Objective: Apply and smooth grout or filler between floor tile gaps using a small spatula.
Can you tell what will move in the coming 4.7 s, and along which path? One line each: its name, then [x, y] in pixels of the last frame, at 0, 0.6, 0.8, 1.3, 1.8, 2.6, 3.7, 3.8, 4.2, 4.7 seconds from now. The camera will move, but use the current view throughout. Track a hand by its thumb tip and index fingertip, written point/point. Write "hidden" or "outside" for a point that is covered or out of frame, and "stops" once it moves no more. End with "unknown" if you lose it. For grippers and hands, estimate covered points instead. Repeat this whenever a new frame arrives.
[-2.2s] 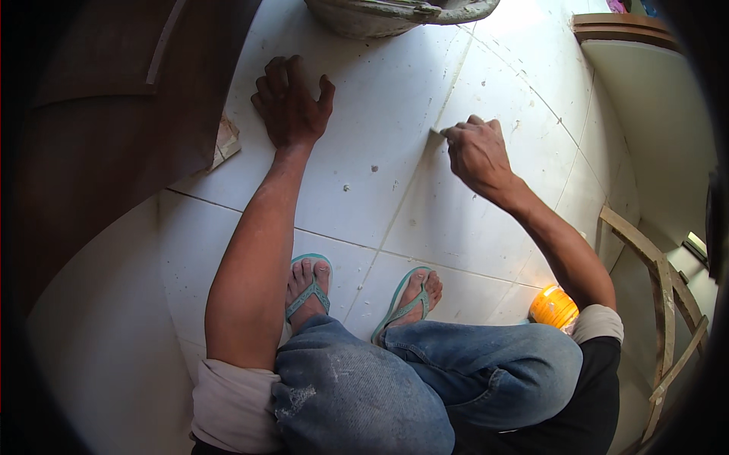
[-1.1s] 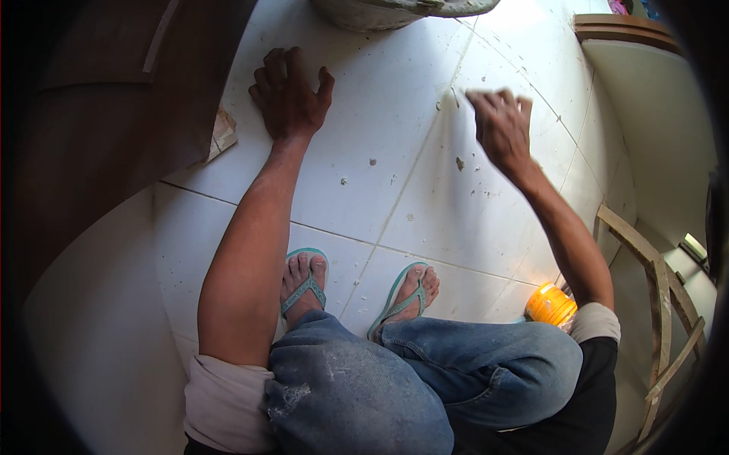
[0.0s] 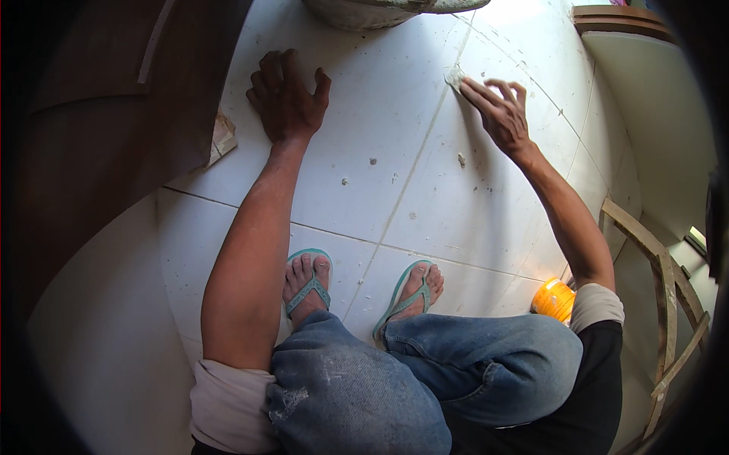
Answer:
small spatula with green handle: [458, 83] [444, 99] [449, 112] [468, 158] [536, 253] [617, 264] hidden hidden hidden hidden
gray grout bucket with wire handle: [376, 8] [376, 8] [376, 8] [376, 8] outside [528, 135] [608, 257] [595, 233] [589, 237] [590, 231]
left hand: [320, 71]/[294, 51] [317, 71]/[291, 52] [319, 70]/[292, 52] [323, 62]/[294, 44] outside [449, 33]/[442, 15] [603, 228]/[602, 201] [595, 225]/[593, 213] [579, 227]/[582, 219] [576, 226]/[580, 217]
right hand: [482, 97]/[466, 82] [460, 104]/[450, 106] [472, 113]/[456, 109] [473, 161]/[464, 153] [543, 259]/[537, 253] [626, 271]/[622, 249] [582, 207]/[585, 203] [592, 204]/[595, 200] [605, 220]/[609, 218] [578, 212]/[583, 211]

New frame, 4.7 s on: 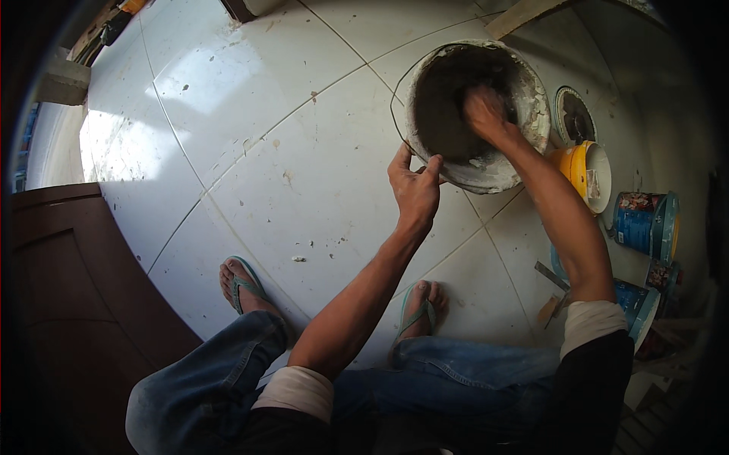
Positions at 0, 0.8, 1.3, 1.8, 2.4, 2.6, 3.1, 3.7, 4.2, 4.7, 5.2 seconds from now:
small spatula with green handle: hidden hidden hidden hidden [406, 40] [310, 21] [166, 220] [129, 205] [185, 200] [194, 198] [300, 127]
gray grout bucket with wire handle: [476, 116] [477, 114] [469, 114] [483, 114] [420, 82] [340, 76] [119, 242] [116, 252] [138, 226] [164, 187] [120, 177]
left hand: [439, 153]/[434, 138] [441, 153]/[436, 139] [436, 152]/[430, 138] [440, 155]/[433, 139] [353, 101]/[352, 95] [245, 95]/[248, 94] [132, 290]/[125, 281] [134, 296]/[127, 290] [148, 282]/[135, 269] [160, 243]/[151, 230] [119, 217]/[121, 216]
right hand: [466, 102]/[468, 93] [467, 101]/[475, 91] [449, 110]/[455, 99] [447, 117]/[448, 101] [397, 47]/[410, 55] [296, 26]/[312, 13] [161, 230]/[165, 207] [125, 212]/[134, 190] [204, 199]/[179, 191] [188, 196]/[199, 191] [301, 124]/[303, 122]

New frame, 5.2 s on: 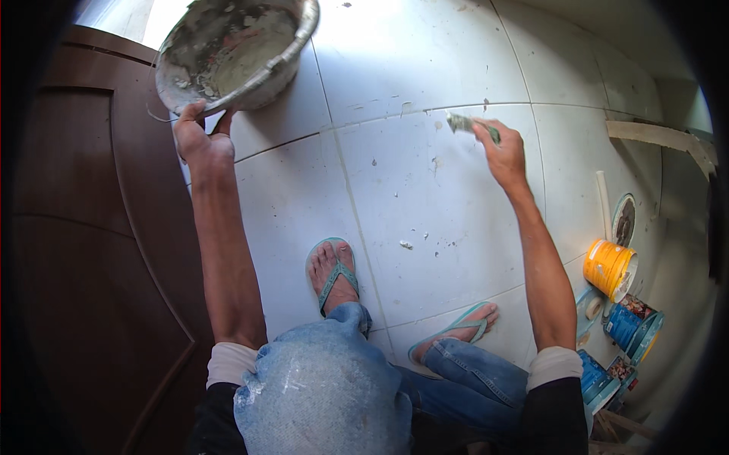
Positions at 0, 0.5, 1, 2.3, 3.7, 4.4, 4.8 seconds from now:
small spatula with green handle: [472, 125] [457, 119] [450, 109] [482, 98] [456, 119] [479, 133] [470, 102]
gray grout bucket with wire handle: [239, 51] [188, 106] stops
left hand: [203, 99]/[201, 99] [251, 131]/[246, 127] [288, 139]/[271, 125] stops
right hand: [476, 124]/[474, 121] [462, 125]/[456, 121] [451, 116]/[448, 113] [480, 105]/[479, 102] [467, 116]/[457, 113] [489, 137]/[477, 123] [472, 106]/[478, 105]

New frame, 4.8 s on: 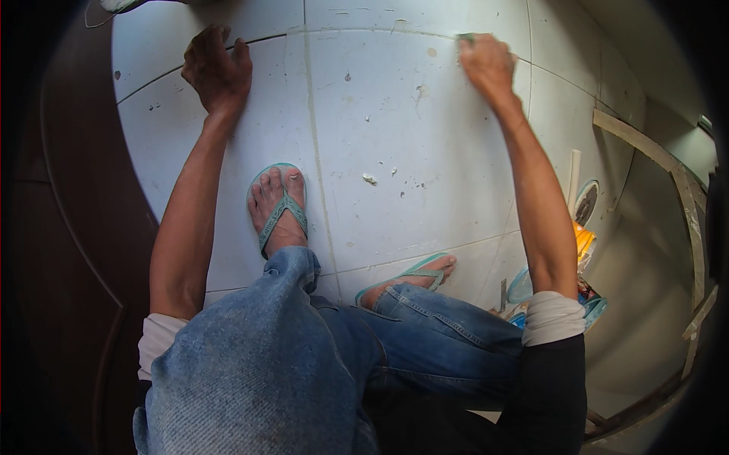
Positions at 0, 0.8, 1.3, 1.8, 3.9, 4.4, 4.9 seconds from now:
small spatula with green handle: [465, 39] [469, 44] [477, 58] [516, 64] [530, 70] [479, 62] [473, 41]
gray grout bucket with wire handle: [146, 3] [146, 3] [146, 3] [146, 3] [146, 3] [146, 3] outside
left hand: [239, 43]/[224, 27] [237, 43]/[221, 28] [236, 44]/[219, 29] [241, 43]/[225, 28] [235, 43]/[219, 30] [128, 55]/[141, 46] [130, 4]/outside
right hand: [467, 43]/[472, 44] [476, 48]/[479, 48] [487, 59]/[485, 55] [515, 69]/[512, 65] [525, 75]/[526, 69] [478, 67]/[476, 66] [480, 35]/[467, 36]

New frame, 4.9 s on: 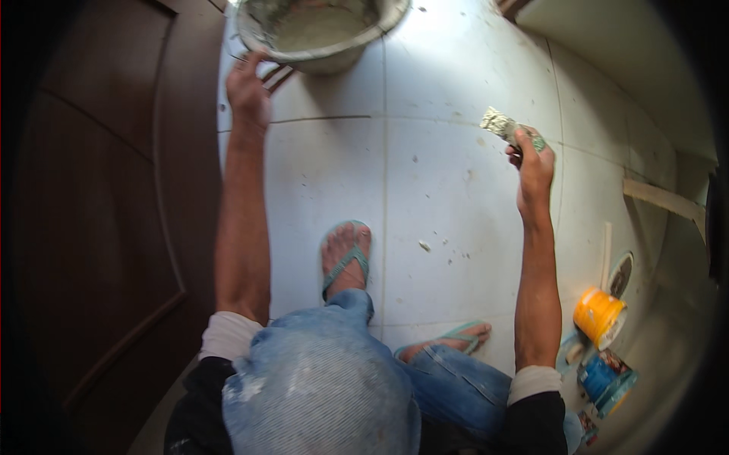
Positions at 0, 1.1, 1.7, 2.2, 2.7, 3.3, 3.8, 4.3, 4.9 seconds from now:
small spatula with green handle: [509, 130] [519, 51] [487, 140] [508, 119] [487, 153] [455, 149] [459, 142] [482, 119] [450, 153]
gray grout bucket with wire handle: [322, 25] [378, 24] [266, 59] stops
left hand: [250, 51]/[252, 45] [282, 58]/[285, 57] [250, 80]/[264, 71] [331, 106]/[313, 90] stops
right hand: [514, 124]/[505, 125] [525, 53]/[520, 57] [498, 148]/[493, 145] [503, 123]/[499, 124] [502, 151]/[494, 147] [467, 152]/[461, 142] [469, 143]/[464, 143] [477, 128]/[474, 130] [462, 149]/[455, 147]

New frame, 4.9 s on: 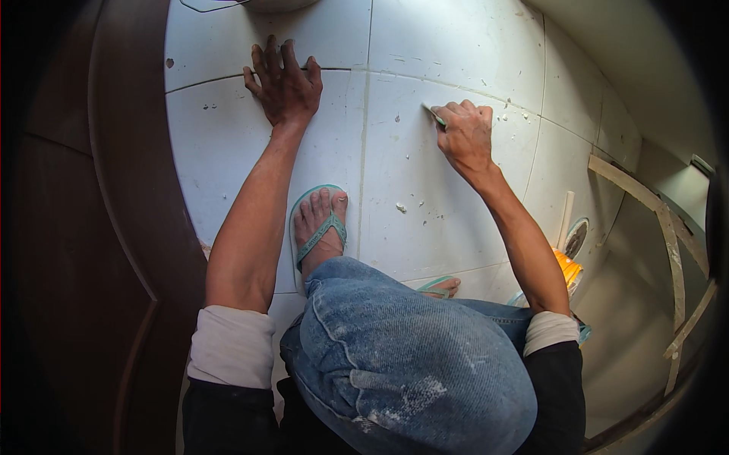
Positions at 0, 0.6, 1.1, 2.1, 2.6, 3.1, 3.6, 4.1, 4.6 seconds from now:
small spatula with green handle: [435, 116] [495, 89] [438, 121] [455, 95] [495, 99] [449, 96] [497, 107] [525, 129] [547, 128]
right hand: [449, 113]/[441, 110] [489, 94]/[485, 93] [452, 126]/[450, 117] [464, 93]/[469, 102] [496, 105]/[494, 109] [451, 96]/[456, 102] [496, 102]/[499, 104] [525, 135]/[525, 128] [540, 129]/[539, 126]

